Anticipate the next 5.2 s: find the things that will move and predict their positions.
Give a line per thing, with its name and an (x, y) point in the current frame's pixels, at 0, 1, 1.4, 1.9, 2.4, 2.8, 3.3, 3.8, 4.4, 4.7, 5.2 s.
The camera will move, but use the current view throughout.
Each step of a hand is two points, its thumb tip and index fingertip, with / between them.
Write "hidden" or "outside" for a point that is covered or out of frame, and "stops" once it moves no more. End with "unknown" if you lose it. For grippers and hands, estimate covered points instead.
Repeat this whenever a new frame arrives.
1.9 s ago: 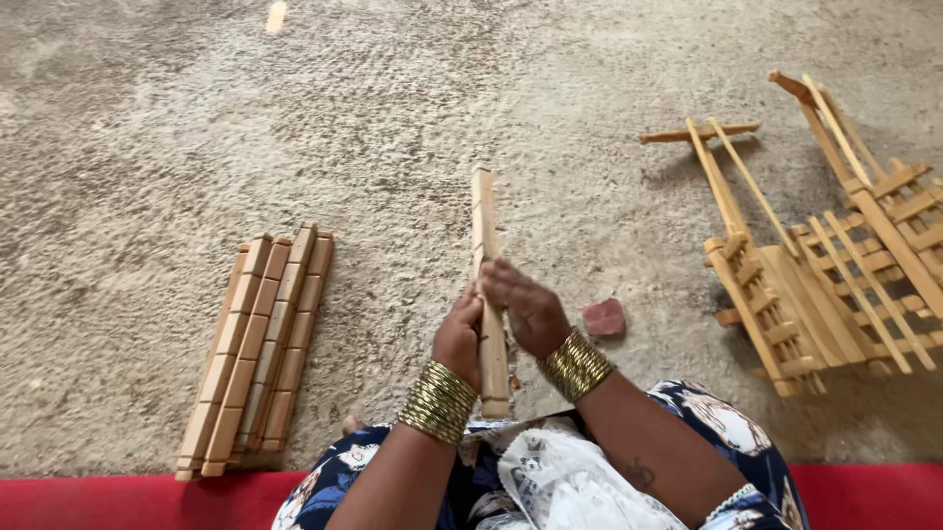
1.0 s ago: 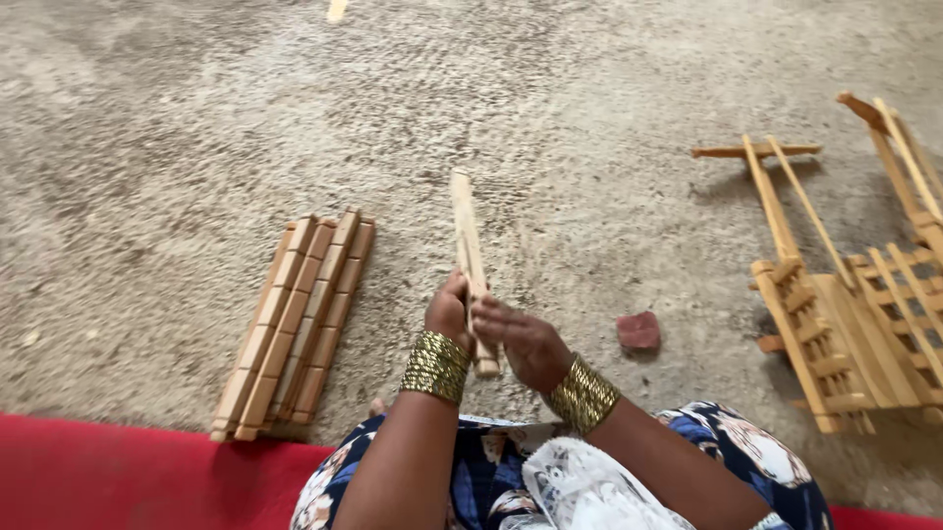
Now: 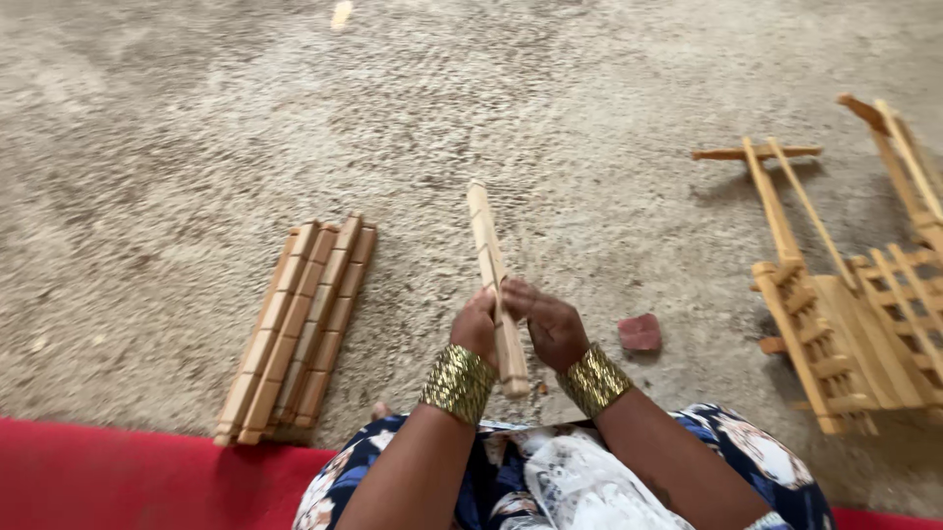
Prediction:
notched wooden stick: (495, 286) (470, 279) (483, 275) (452, 270) (506, 297) (494, 285) (465, 272) (523, 294) (529, 300) (476, 279) (498, 276)
left hand: (487, 293)/(506, 292) (459, 280)/(483, 274) (472, 275)/(490, 282) (439, 269)/(465, 277) (494, 294)/(517, 301) (482, 280)/(506, 290) (449, 269)/(477, 284) (512, 294)/(534, 300) (517, 298)/(537, 308) (463, 271)/(491, 277) (483, 286)/(488, 260)
right hand: (523, 306)/(498, 299) (505, 330)/(476, 327) (508, 330)/(481, 329) (486, 356)/(461, 356) (524, 298)/(501, 294) (504, 315)/(484, 314) (488, 344)/(466, 345) (544, 287)/(521, 280) (543, 286)/(524, 276) (490, 339)/(468, 340) (521, 314)/(493, 311)

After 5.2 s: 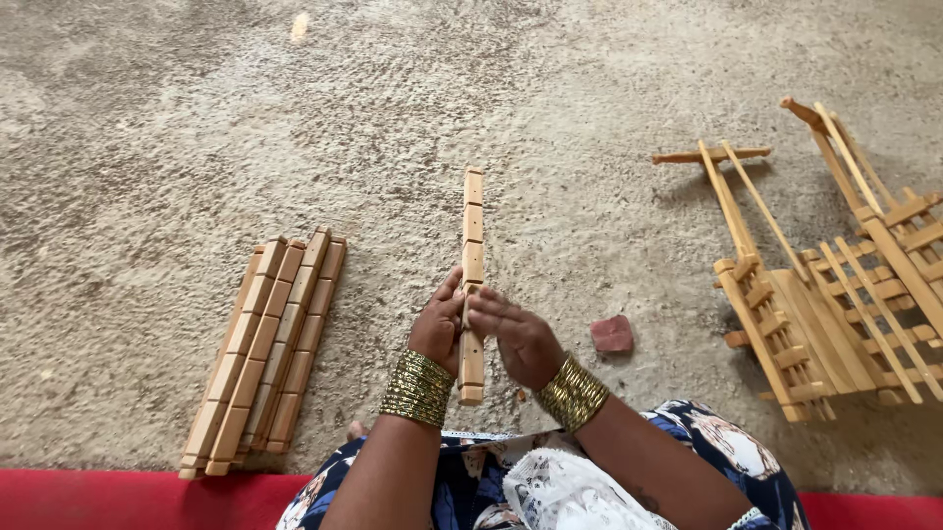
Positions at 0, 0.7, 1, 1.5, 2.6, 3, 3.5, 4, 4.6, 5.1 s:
notched wooden stick: (471, 284) (483, 292) (447, 272) (477, 297) (489, 307) (457, 296) (497, 307) (438, 286) (429, 293) (462, 301)
left hand: (458, 295)/(462, 269) (469, 299)/(482, 277) (430, 279)/(444, 261) (461, 297)/(484, 290) (479, 301)/(498, 309) (448, 281)/(470, 289) (487, 302)/(510, 306) (432, 285)/(450, 278) (426, 292)/(443, 289) (451, 299)/(471, 300)
right hand: (496, 322)/(468, 320) (499, 318)/(469, 318) (463, 370)/(439, 372) (486, 310)/(466, 305) (501, 297)/(482, 295) (471, 334)/(449, 335) (519, 287)/(495, 281) (471, 334)/(446, 336) (454, 358)/(434, 362) (472, 323)/(451, 323)

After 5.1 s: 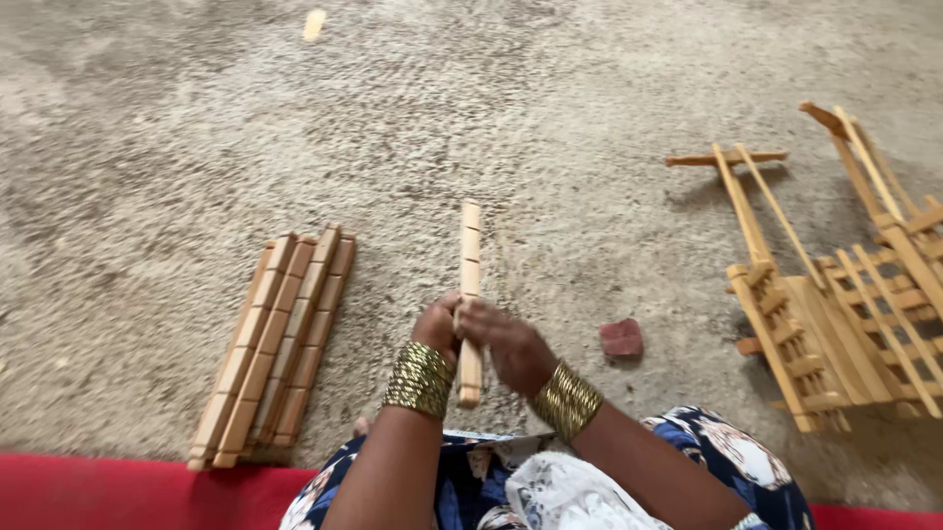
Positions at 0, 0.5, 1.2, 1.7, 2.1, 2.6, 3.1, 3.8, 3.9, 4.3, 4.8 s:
notched wooden stick: (470, 300) (502, 313) (499, 313) (460, 291) (448, 284) (492, 308) (484, 302) (476, 285) (453, 276) (501, 292) (479, 277)
left hand: (459, 298)/(478, 300) (494, 306)/(509, 310) (483, 304)/(504, 305) (451, 283)/(468, 288) (441, 283)/(460, 287) (479, 296)/(500, 308) (472, 290)/(492, 297) (465, 279)/(489, 283) (436, 274)/(463, 268) (500, 299)/(505, 274) (465, 281)/(472, 257)
right hand: (479, 323)/(458, 322) (520, 296)/(498, 288) (498, 307)/(485, 296) (498, 331)/(466, 326) (492, 335)/(459, 329) (508, 310)/(479, 306) (491, 325)/(475, 312) (499, 322)/(474, 309) (487, 343)/(462, 331) (528, 301)/(511, 286) (493, 333)/(469, 339)

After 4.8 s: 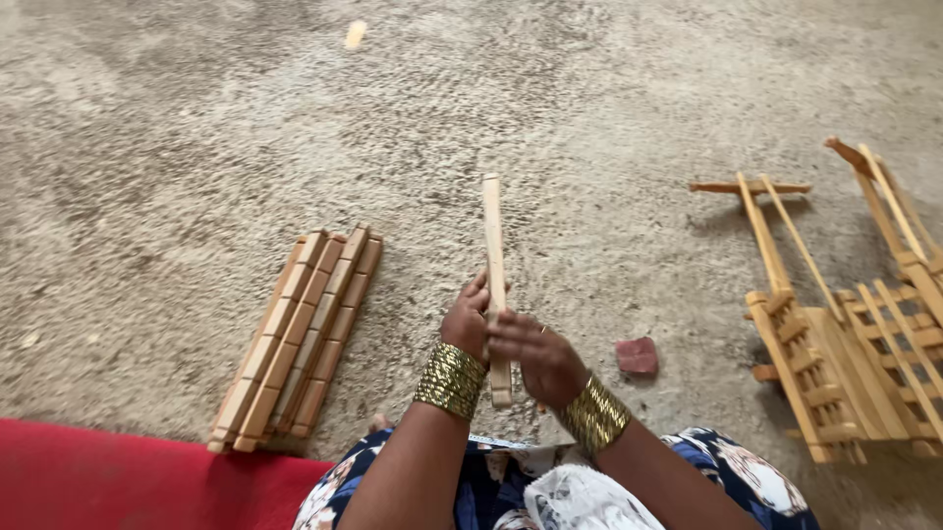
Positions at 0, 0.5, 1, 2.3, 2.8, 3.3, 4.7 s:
notched wooden stick: (497, 287) (464, 288) (507, 300) (527, 352) (519, 343) (489, 296) (460, 316)
left hand: (483, 290)/(491, 267) (453, 286)/(473, 283) (494, 289)/(513, 294) (548, 353)/(540, 361) (528, 352)/(531, 345) (491, 301)/(521, 294) (464, 295)/(475, 297)
right hand: (509, 342)/(485, 345) (484, 371)/(467, 368) (512, 331)/(490, 323) (561, 290)/(553, 284) (525, 309)/(526, 302) (584, 297)/(577, 288) (511, 317)/(493, 302)

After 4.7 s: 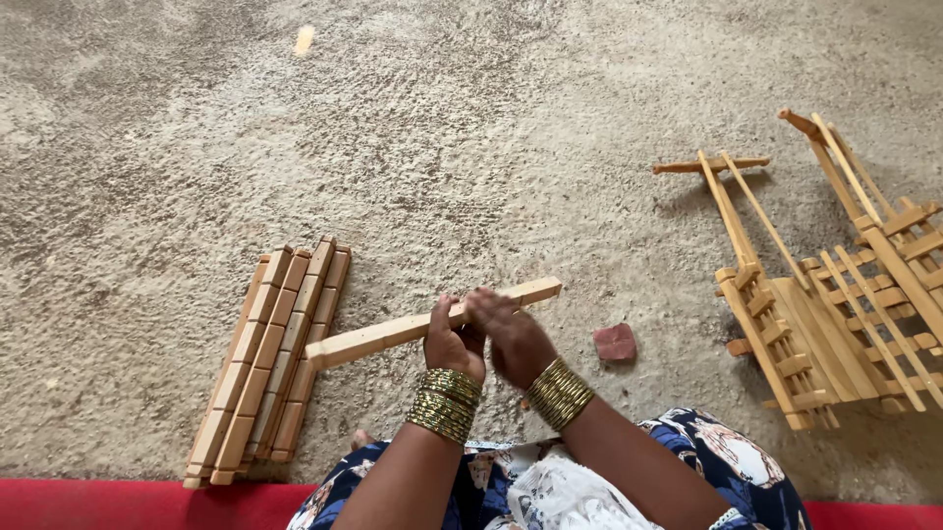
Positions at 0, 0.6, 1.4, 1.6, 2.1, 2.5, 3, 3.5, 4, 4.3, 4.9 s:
folded reddish sandpaper piece: hidden (454, 313) hidden hidden hidden hidden (531, 288) (463, 314) hidden hidden hidden
left hand: (441, 298)/(453, 298) (445, 303)/(453, 293) (430, 296)/(433, 292) (417, 298)/(427, 298) (415, 301)/(430, 293) (422, 303)/(435, 294) (443, 291)/(454, 292) (455, 305)/(448, 298) (436, 310)/(431, 304) stops
right hand: (489, 316)/(470, 302) (473, 327)/(462, 309) (512, 302)/(486, 284) (542, 303)/(524, 272) (536, 294)/(513, 277) (477, 331)/(460, 313) (550, 299)/(529, 271) (470, 326)/(469, 305) (526, 290)/(501, 276) (497, 313)/(467, 290) (525, 299)/(503, 273)

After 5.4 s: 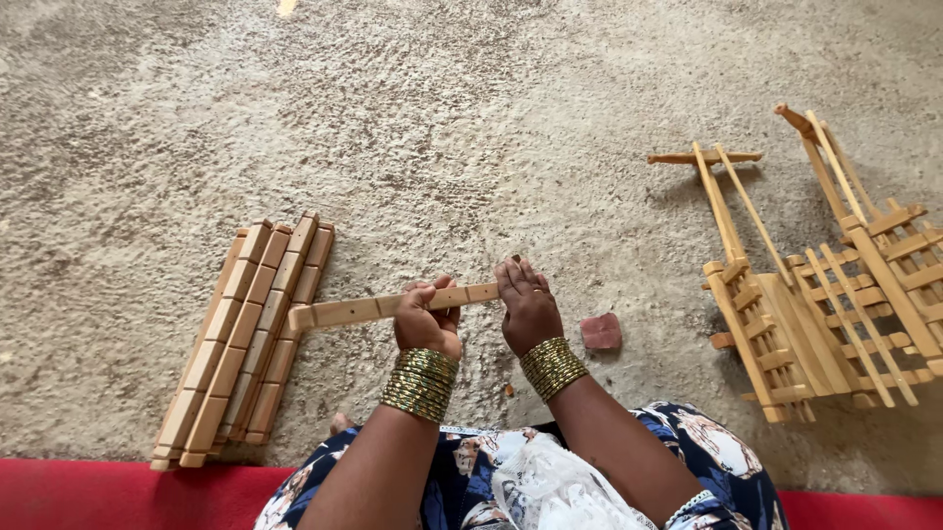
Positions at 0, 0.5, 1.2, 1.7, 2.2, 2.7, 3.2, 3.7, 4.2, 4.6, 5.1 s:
notched wooden stick: (415, 302) (412, 301) (410, 296) (401, 298) (408, 300) (419, 305) (371, 282) (379, 279) (394, 263) (458, 247) (469, 243)
folded reddish sandpaper piece: (516, 262) (510, 265) hidden hidden hidden hidden (496, 304) (493, 299) (481, 285) (470, 271) hidden
left hand: (426, 291)/(423, 283) (426, 287)/(431, 279) (422, 286)/(418, 278) (407, 276)/(400, 272) (403, 280)/(401, 280) (389, 280)/(403, 288) (341, 271)/(360, 271) (404, 270)/(409, 276) (391, 266)/(418, 263) (452, 269)/(474, 261) (457, 265)/(485, 262)
right hand: (510, 293)/(497, 264) (508, 294)/(493, 267) (504, 299)/(485, 280) (521, 293)/(501, 267) (493, 286)/(477, 271) (466, 322)/(462, 293) (481, 309)/(490, 297) (514, 280)/(485, 292) (454, 335)/(444, 303) (478, 314)/(471, 278) (487, 315)/(468, 279)

